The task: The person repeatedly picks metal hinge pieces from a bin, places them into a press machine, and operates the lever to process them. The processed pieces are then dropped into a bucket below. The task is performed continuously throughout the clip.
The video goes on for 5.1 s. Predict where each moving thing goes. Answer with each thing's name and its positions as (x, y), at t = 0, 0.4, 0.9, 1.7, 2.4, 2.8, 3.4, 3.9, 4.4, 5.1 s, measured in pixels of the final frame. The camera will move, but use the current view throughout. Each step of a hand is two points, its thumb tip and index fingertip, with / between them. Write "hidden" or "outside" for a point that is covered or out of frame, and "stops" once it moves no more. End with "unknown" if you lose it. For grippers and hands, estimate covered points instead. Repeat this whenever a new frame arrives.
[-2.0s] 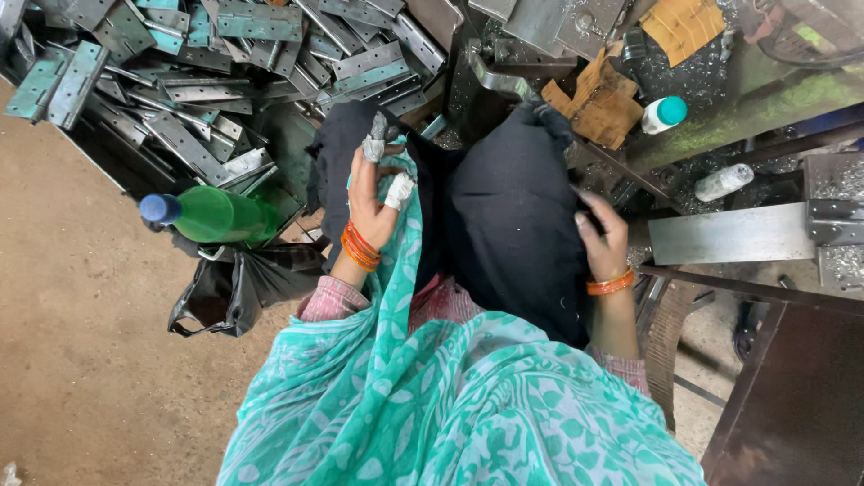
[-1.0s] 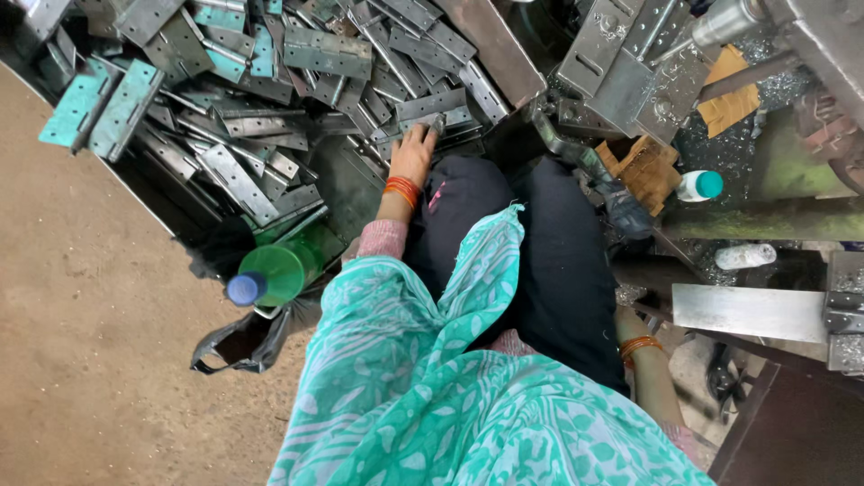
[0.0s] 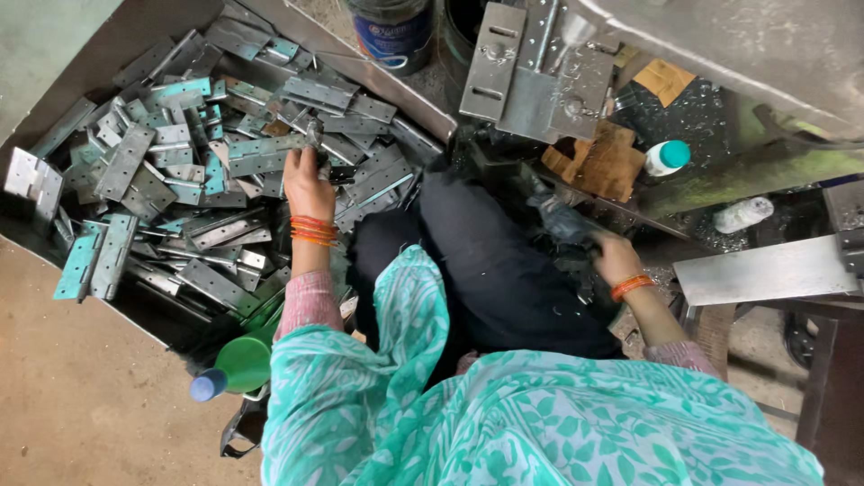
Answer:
steel hinge: (327, 151) (432, 60) (500, 99) (488, 108) (511, 96) (508, 82) (504, 81) (508, 71) (511, 68) (514, 54)
bent metal lever with black-wrapped handle: (564, 223) (520, 212) (489, 201) (490, 199) (495, 213) (489, 208) (487, 203) (493, 211) (495, 222) (496, 210)
left hand: (320, 169)/(314, 154) (416, 108)/(421, 76) (503, 155)/(521, 126) (469, 122)/(456, 116) (496, 144)/(492, 121) (495, 131)/(493, 114) (497, 130)/(490, 113) (493, 122)/(491, 110) (495, 115)/(495, 102) (502, 102)/(498, 93)
right hand: (589, 245)/(582, 226) (526, 206)/(517, 190) (507, 220)/(504, 195) (496, 216)/(500, 187) (501, 226)/(510, 175) (508, 237)/(523, 185) (503, 232)/(520, 193) (509, 242)/(523, 195) (505, 254)/(519, 205) (508, 238)/(517, 196)

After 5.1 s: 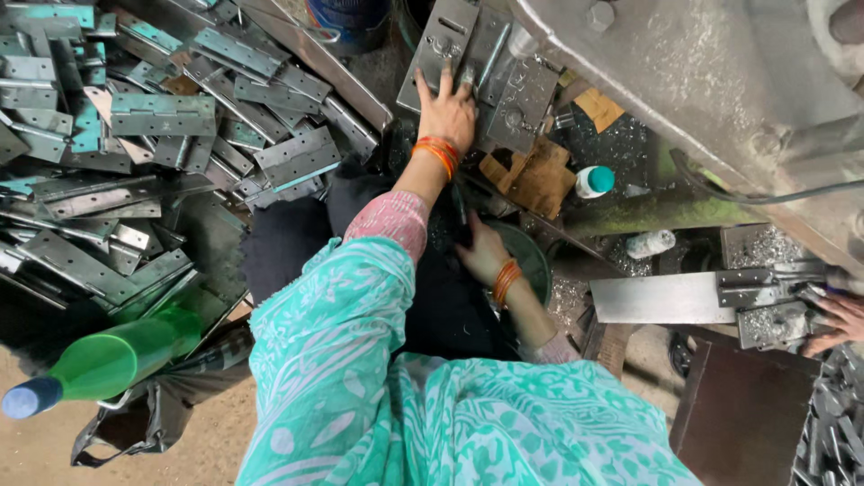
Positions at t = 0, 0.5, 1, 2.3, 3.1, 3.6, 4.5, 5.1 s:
steel hinge: (491, 63) (488, 56) (494, 56) (491, 72) (470, 111) (465, 155) (478, 102) (481, 88)
bent metal lever with black-wrapped handle: (459, 219) (456, 235) (452, 242) (469, 222) (469, 222) (485, 243) (485, 243) (459, 234)
left hand: (475, 109)/(469, 99) (473, 100)/(470, 86) (473, 97)/(471, 87) (477, 112)/(461, 102) (444, 152)/(444, 135) (450, 175)/(452, 155) (455, 150)/(455, 130) (455, 144)/(458, 127)
right hand: (458, 245)/(472, 204) (453, 257)/(467, 211) (447, 263)/(465, 214) (456, 235)/(469, 192) (448, 223)/(465, 204) (476, 197)/(489, 172) (471, 180)/(482, 145) (454, 264)/(472, 216)

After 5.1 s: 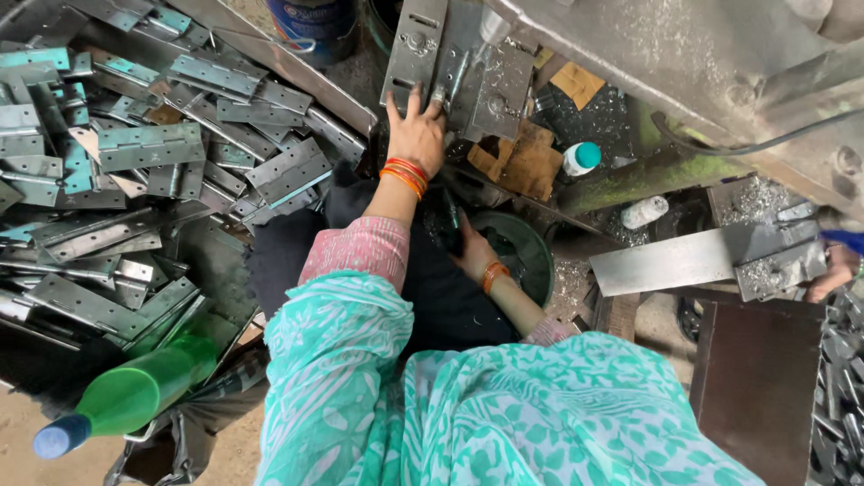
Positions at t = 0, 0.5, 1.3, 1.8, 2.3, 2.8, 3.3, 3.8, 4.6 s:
steel hinge: (458, 82) (456, 78) (451, 71) (454, 63) (452, 41) (447, 68) hidden hidden hidden
steel hinge: (290, 175) (290, 175) (290, 175) (290, 175) (290, 175) (290, 175) (291, 177) (286, 160) (451, 103)
bent metal lever with black-wrapped handle: (452, 227) (448, 233) (447, 232) (440, 242) (440, 239) (445, 232) (455, 227) (465, 226) (458, 229)
left hand: (439, 140)/(440, 124) (443, 120)/(442, 108) (439, 110)/(436, 100) (440, 114)/(439, 103) (445, 95)/(439, 86) (396, 123)/(396, 97) (274, 189)/(284, 170) (284, 182)/(267, 144) (451, 167)/(460, 143)
right hand: (451, 258)/(464, 210) (448, 261)/(459, 214) (450, 254)/(460, 203) (442, 268)/(448, 220) (446, 266)/(454, 215) (452, 250)/(461, 216) (456, 243)/(462, 208) stops

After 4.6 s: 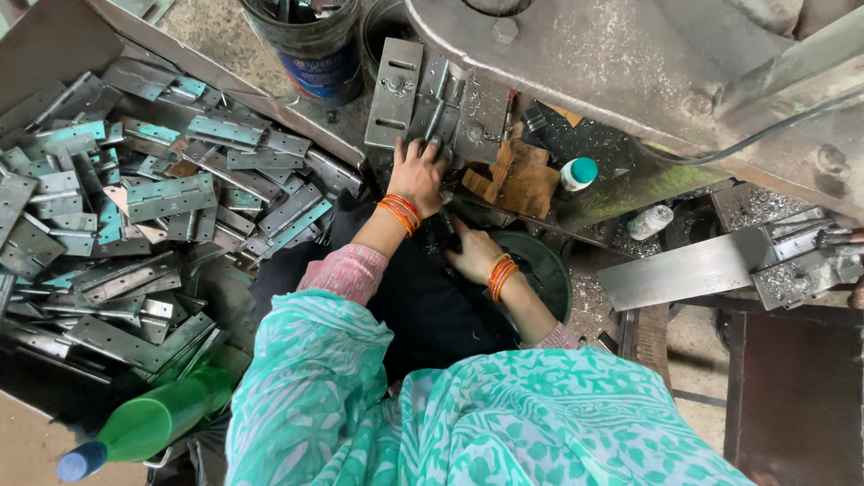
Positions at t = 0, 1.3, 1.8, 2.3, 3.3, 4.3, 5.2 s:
steel hinge: (435, 119) (427, 97) (410, 104) (401, 104) (389, 89) (395, 95) (406, 100)
bent metal lever with black-wrapped handle: (445, 235) (435, 246) (420, 232) (412, 231) (413, 218) (419, 214) (425, 224)
left hand: (442, 178)/(448, 155) (422, 130)/(421, 118) (406, 138)/(402, 126) (398, 130)/(389, 125) (388, 116)/(375, 115) (387, 123)/(380, 112) (407, 128)/(396, 119)
right hand: (447, 254)/(456, 213) (435, 271)/(444, 219) (425, 270)/(436, 224) (418, 262)/(431, 217) (423, 251)/(428, 214) (431, 249)/(434, 219) (434, 253)/(445, 214)

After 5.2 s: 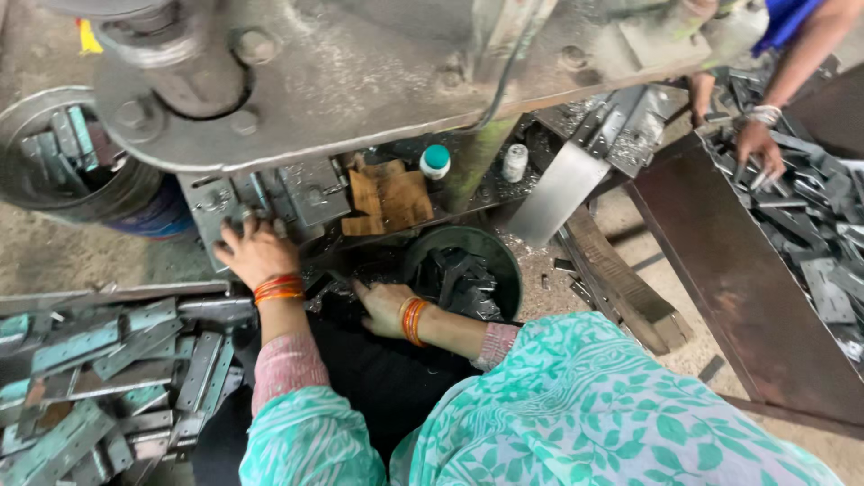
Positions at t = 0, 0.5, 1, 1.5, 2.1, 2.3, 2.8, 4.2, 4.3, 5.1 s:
steel hinge: (263, 200) (270, 180) (273, 187) (277, 174) (289, 161) (281, 147) (288, 145) (299, 203) (307, 199) (286, 180)
bent metal lever with black-wrapped handle: (346, 300) (354, 294) (347, 286) (378, 290) (387, 290) (379, 275) (393, 288) (395, 275) (395, 275) (366, 267)
left hand: (280, 223)/(266, 220) (290, 206)/(279, 206) (293, 203)/(279, 204) (299, 203)/(290, 203) (307, 187)/(303, 181) (310, 185)/(302, 178) (304, 175)/(300, 168) (280, 216)/(265, 216) (283, 205)/(273, 203) (315, 215)/(305, 204)
right hand: (368, 320)/(359, 279) (376, 314)/(366, 267) (367, 310)/(362, 261) (399, 321)/(383, 273) (406, 312)/(387, 266) (399, 297)/(382, 252) (411, 304)/(392, 261) (359, 221)/(355, 196) (356, 207)/(355, 188) (381, 273)/(366, 236)

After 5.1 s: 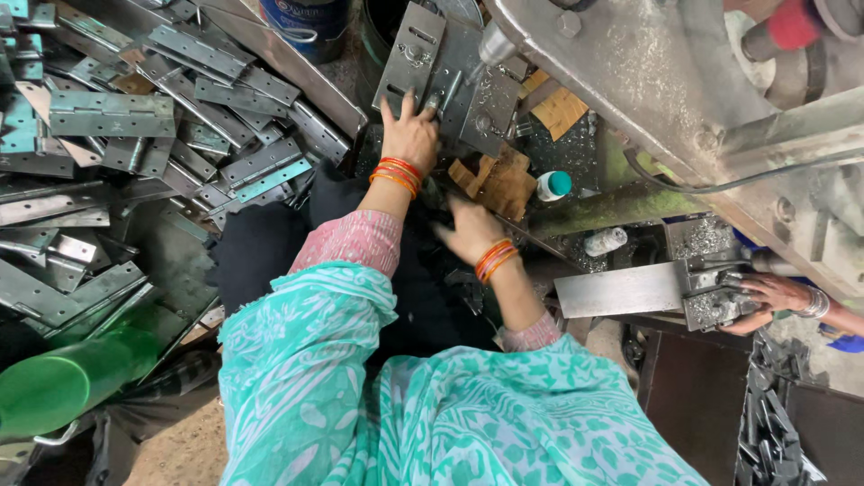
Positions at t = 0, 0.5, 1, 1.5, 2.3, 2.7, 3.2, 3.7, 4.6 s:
steel hinge: (450, 97) (444, 90) (449, 67) (451, 67) (456, 57) (436, 73) hidden hidden hidden
steel hinge: (266, 169) (266, 169) (266, 169) (266, 169) (266, 169) (266, 169) (258, 174) (256, 158) (447, 96)
bent metal lever with black-wrapped handle: (439, 216) (427, 232) (424, 232) (420, 247) (424, 251) (424, 230) (425, 224) (428, 221) (437, 218)
left hand: (436, 142)/(434, 126) (432, 128)/(427, 121) (434, 118)/(430, 111) (439, 108)/(436, 101) (434, 101)/(430, 92) (393, 119)/(387, 98) (252, 203)/(250, 188) (240, 171)/(239, 149) (419, 154)/(436, 138)
right hand: (441, 230)/(454, 193) (426, 256)/(440, 211) (421, 262)/(430, 218) (422, 265)/(431, 224) (421, 261)/(429, 223) (424, 250)/(432, 210) (425, 236)/(432, 211) (428, 238)/(434, 211) (435, 237)/(446, 198)

